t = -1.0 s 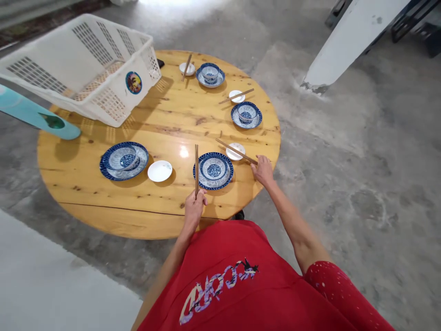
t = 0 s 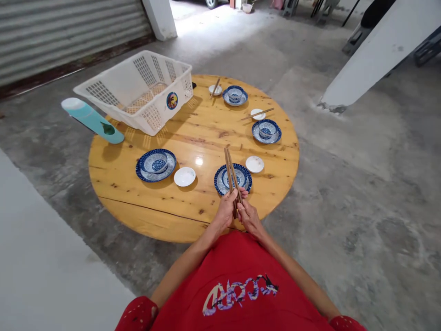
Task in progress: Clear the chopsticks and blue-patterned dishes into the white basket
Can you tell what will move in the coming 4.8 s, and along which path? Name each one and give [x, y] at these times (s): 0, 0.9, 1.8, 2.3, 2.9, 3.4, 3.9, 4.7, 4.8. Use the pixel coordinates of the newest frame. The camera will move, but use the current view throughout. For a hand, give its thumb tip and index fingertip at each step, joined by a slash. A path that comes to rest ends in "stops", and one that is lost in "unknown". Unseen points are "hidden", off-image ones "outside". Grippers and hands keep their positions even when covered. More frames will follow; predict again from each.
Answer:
wooden chopsticks: [229, 177] [244, 195] [324, 194] [344, 179] [307, 140] [288, 126] [284, 114] [282, 102] [282, 102]
wooden chopsticks: [234, 177] [247, 196] hidden hidden hidden hidden hidden hidden hidden
wooden chopsticks: [258, 114] [258, 114] [258, 114] [258, 114] [258, 114] [258, 114] [256, 112] [273, 107] [274, 109]
left hand: [239, 190]/[243, 191] [250, 210]/[251, 217] [344, 187]/[335, 196] [375, 180]/[368, 192] [324, 131]/[324, 139] [296, 123]/[296, 129] [287, 107]/[287, 115] [284, 94]/[281, 103] [287, 93]/[283, 102]
right hand: [238, 204]/[237, 210] [240, 227]/[238, 229] [334, 218]/[320, 223] [343, 197]/[340, 205] [319, 153]/[316, 157] [304, 131]/[301, 138] [273, 107]/[270, 107] [293, 112]/[296, 117] [293, 114]/[295, 119]

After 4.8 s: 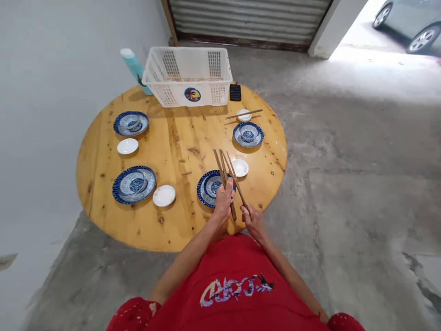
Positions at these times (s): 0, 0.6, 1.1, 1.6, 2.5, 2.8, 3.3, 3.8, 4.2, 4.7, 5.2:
wooden chopsticks: [225, 182] [217, 188] [214, 189] [225, 192] [323, 194] [318, 181] [315, 147] [307, 119] [291, 101] [284, 111] [271, 113]
wooden chopsticks: [237, 182] [228, 182] [226, 185] [229, 191] hidden hidden hidden hidden hidden hidden hidden
left hand: [234, 179]/[236, 184] [228, 185]/[232, 188] [221, 189]/[226, 195] [226, 192]/[232, 201] [334, 196]/[328, 204] [331, 182]/[327, 190] [332, 142]/[329, 150] [323, 110]/[321, 121] [305, 89]/[305, 99] [285, 101]/[286, 110] [271, 103]/[271, 110]
right hand: [244, 209]/[242, 216] [232, 215]/[231, 217] [228, 218]/[229, 219] [232, 222]/[233, 223] [324, 228]/[316, 231] [322, 212]/[319, 218] [323, 169]/[319, 173] [311, 131]/[306, 137] [300, 106]/[300, 111] [265, 106]/[261, 105] [266, 111]/[266, 116]

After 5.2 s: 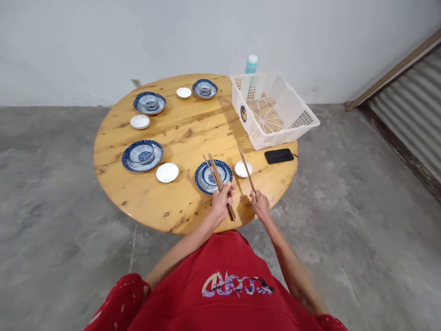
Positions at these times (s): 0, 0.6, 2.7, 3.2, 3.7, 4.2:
wooden chopsticks: [220, 186] [239, 183] [247, 195] [237, 196] [262, 187] [306, 180]
wooden chopsticks: [247, 170] [244, 183] hidden hidden hidden hidden
left hand: [232, 181]/[233, 188] [251, 186]/[249, 193] unknown
right hand: [253, 193]/[251, 197] [243, 214]/[242, 217] [236, 190]/[238, 201] [228, 190]/[232, 200] [255, 181]/[255, 190] [308, 176]/[301, 184]

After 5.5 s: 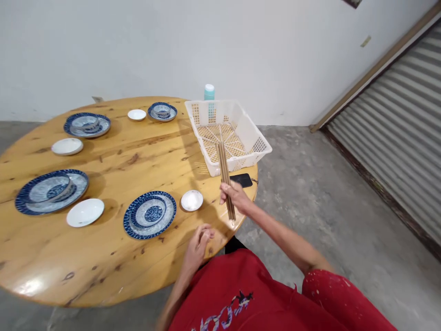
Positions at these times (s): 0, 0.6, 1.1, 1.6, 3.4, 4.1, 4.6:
wooden chopsticks: [226, 180] [246, 134] [244, 141] [243, 147] stops
left hand: [208, 231]/[212, 230] [195, 230]/[195, 234] [198, 223]/[199, 229] [200, 220]/[200, 225] [197, 230]/[201, 231] [182, 269]/[189, 268] [201, 307]/[206, 305]
right hand: [221, 184]/[223, 190] [243, 138]/[245, 140] unknown

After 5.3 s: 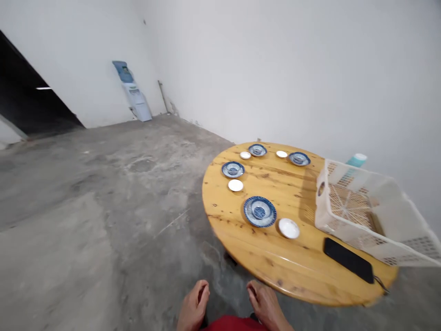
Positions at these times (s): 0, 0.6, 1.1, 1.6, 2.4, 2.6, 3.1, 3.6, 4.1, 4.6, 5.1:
left hand: [207, 286]/[209, 290] [154, 250]/[158, 255] [148, 206]/[148, 212] unknown
right hand: [250, 290]/[246, 292] [184, 254]/[182, 257] [176, 199]/[175, 202] [172, 180]/[172, 183] [189, 156]/[189, 159] [197, 148]/[197, 150] [205, 144]/[205, 147] [210, 136]/[209, 138] [225, 136]/[225, 137] [247, 131]/[246, 132] [262, 133]/[261, 134]

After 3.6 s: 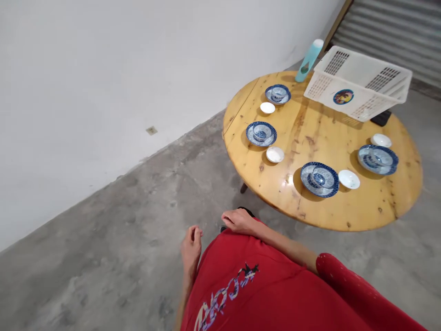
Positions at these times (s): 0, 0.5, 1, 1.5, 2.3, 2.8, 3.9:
blue-patterned bowl: [278, 93] [278, 93] [278, 93] [278, 93] [278, 93] hidden [262, 132]
left hand: [199, 228]/[201, 228] [192, 182]/[193, 185] [197, 129]/[198, 134] [227, 87]/[227, 92] [274, 85]/[271, 89] unknown
right hand: [225, 219]/[223, 221] [207, 180]/[205, 181] [207, 132]/[205, 135] [223, 110]/[221, 113] [255, 92]/[253, 95] [257, 101]/[255, 103] [263, 132]/[264, 137]

